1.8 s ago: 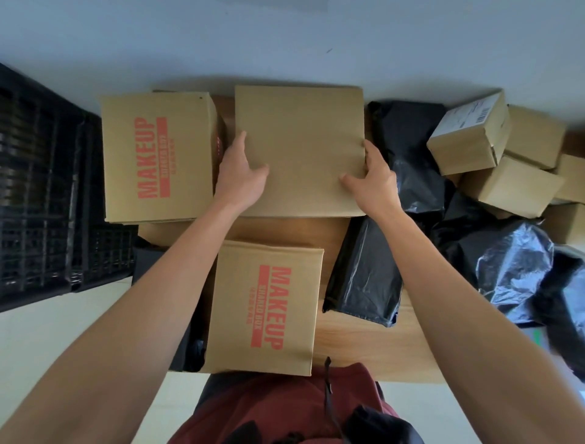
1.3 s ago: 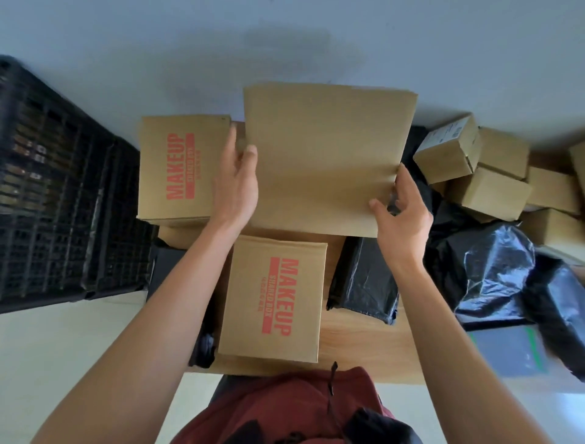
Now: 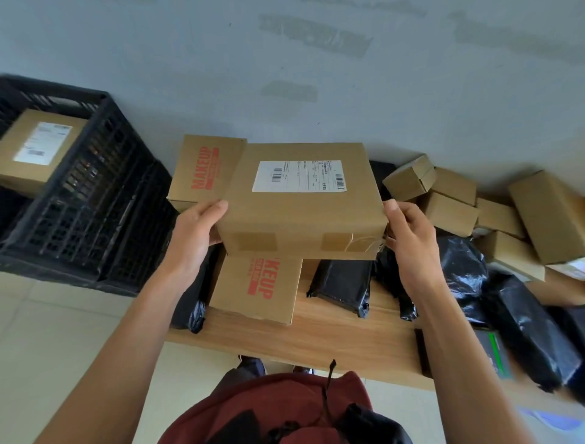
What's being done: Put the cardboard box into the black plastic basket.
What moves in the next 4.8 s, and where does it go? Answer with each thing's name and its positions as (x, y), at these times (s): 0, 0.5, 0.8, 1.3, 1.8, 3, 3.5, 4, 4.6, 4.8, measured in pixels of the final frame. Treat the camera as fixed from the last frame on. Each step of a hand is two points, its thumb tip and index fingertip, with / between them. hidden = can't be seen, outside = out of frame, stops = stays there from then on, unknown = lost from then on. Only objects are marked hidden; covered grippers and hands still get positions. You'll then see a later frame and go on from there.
flat cardboard box with white shipping label: (300, 194) (309, 187) (316, 190) (311, 209) (287, 162) (313, 181) (231, 194) (61, 236) outside outside
left hand: (221, 203)/(233, 199) (235, 247)/(234, 212) (246, 254)/(243, 219) (263, 252)/(254, 220) (287, 238)/(225, 218) (270, 253)/(245, 219) (183, 274)/(149, 242) outside outside outside
right hand: (390, 200)/(377, 202) (375, 242)/(385, 209) (377, 244)/(397, 210) (401, 245)/(406, 213) (343, 254)/(386, 216) (367, 245)/(399, 201) (291, 238)/(309, 196) (114, 267)/(123, 225) outside/(11, 188) outside/(16, 154)

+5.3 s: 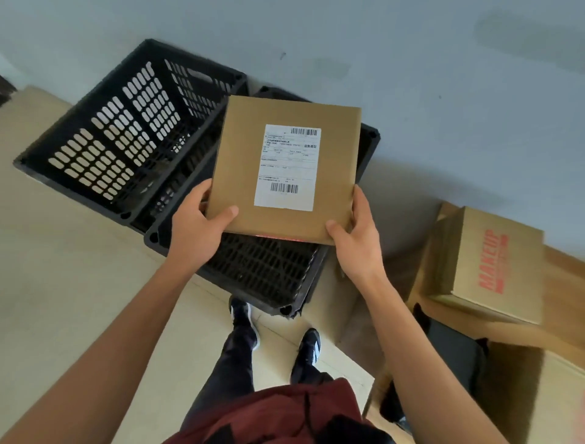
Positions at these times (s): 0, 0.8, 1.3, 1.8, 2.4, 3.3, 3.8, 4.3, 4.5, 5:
flat cardboard box with white shipping label: (285, 169) (300, 167) (298, 162) (300, 161) (296, 160) (296, 160) (296, 160) hidden hidden hidden
left hand: (234, 207)/(214, 178) (245, 178)/(243, 153) (238, 180)/(246, 156) (241, 176)/(248, 153) (262, 173)/(268, 152) outside/(508, 439) outside outside outside outside
right hand: (331, 220)/(356, 186) (310, 200)/(336, 181) (308, 191)/(334, 176) (306, 189)/(332, 175) (312, 208)/(329, 191) outside outside outside outside outside

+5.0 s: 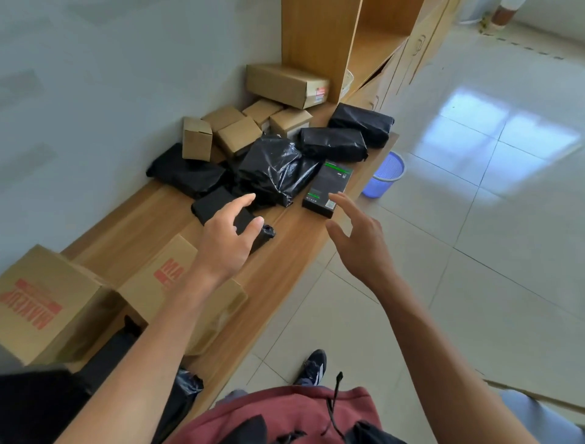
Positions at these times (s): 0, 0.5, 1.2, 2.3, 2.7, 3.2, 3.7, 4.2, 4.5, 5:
flat cardboard box with white shipping label: (287, 85) (287, 85) (287, 85) (286, 80) (285, 80) (293, 81) (296, 74) (285, 74) (276, 108) (277, 129)
left hand: (257, 216)/(252, 191) (300, 175)/(293, 157) (295, 107)/(287, 97) (310, 92)/(287, 73) (309, 92)/(290, 72) (320, 96)/(308, 77) (323, 93)/(318, 70) (315, 95)/(298, 76) (300, 131)/(281, 115) (289, 149)/(262, 140)
right hand: (330, 222)/(329, 195) (358, 182)/(357, 161) (344, 118)/(340, 103) (323, 93)/(316, 80) (320, 91)/(316, 83) (329, 87)/(325, 84) (333, 77)/(326, 74) (317, 79)/(314, 73) (304, 114)/(298, 109) (321, 103)/(319, 106)

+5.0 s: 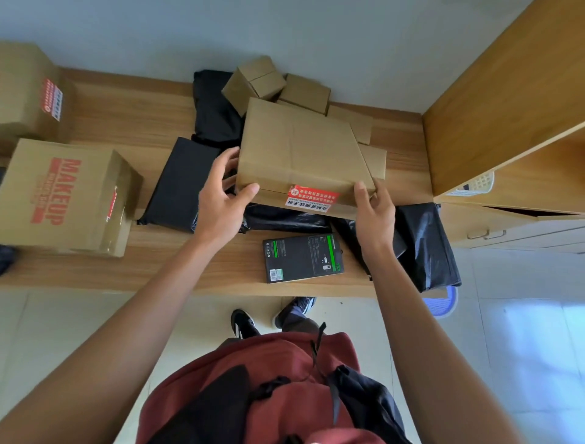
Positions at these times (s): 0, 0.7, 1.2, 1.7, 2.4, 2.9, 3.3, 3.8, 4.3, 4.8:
flat cardboard box with white shipping label: (304, 156) (292, 121) (282, 166) (271, 190) (289, 160) (258, 115) (276, 103) (305, 56) (240, 13) (247, 45)
left hand: (257, 189)/(240, 152) (219, 163)/(196, 112) (218, 186)/(193, 126) (204, 195)/(187, 142) (191, 150)/(162, 108) (224, 183)/(189, 144) (210, 153)/(172, 91) (253, 150)/(190, 113) (227, 148)/(179, 104) (200, 173)/(152, 114)
right hand: (361, 183)/(369, 181) (381, 147)/(388, 127) (372, 161)/(371, 141) (353, 170)/(361, 159) (375, 179)/(388, 164) (344, 172)/(348, 166) (333, 143)/(347, 104) (334, 136)/(341, 121) (339, 107)/(357, 85) (330, 120)/(349, 77)

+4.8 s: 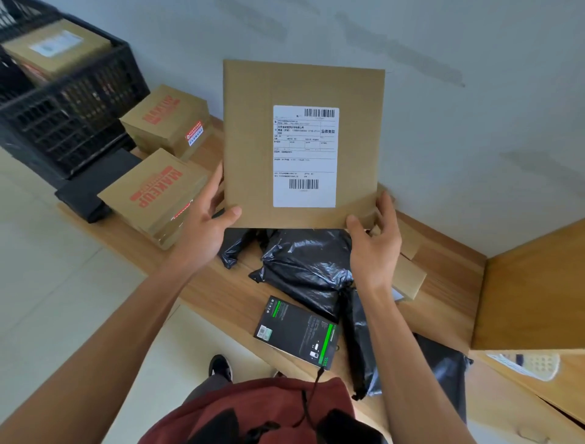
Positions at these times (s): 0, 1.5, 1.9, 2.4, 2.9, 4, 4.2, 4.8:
flat cardboard box with white shipping label: (303, 146) outside outside outside outside outside outside outside
left hand: (235, 214)/(226, 164) outside outside outside outside outside outside outside
right hand: (355, 219)/(386, 194) outside outside outside outside outside outside outside

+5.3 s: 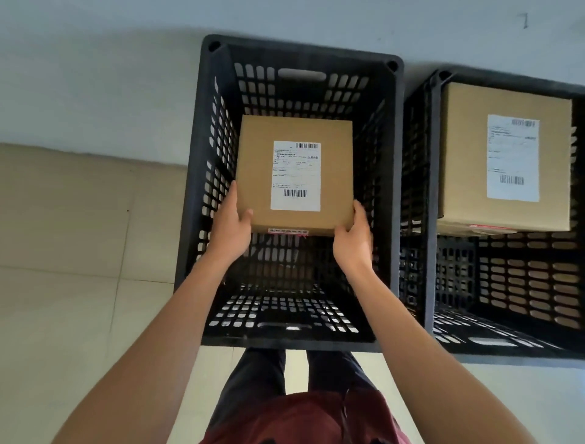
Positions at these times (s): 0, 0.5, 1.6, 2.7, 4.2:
left hand: (250, 208)/(233, 178) (262, 198)/(252, 171) (279, 213)/(271, 180) outside outside
right hand: (344, 226)/(357, 198) (342, 216)/(354, 195) (328, 231)/(331, 206) outside outside

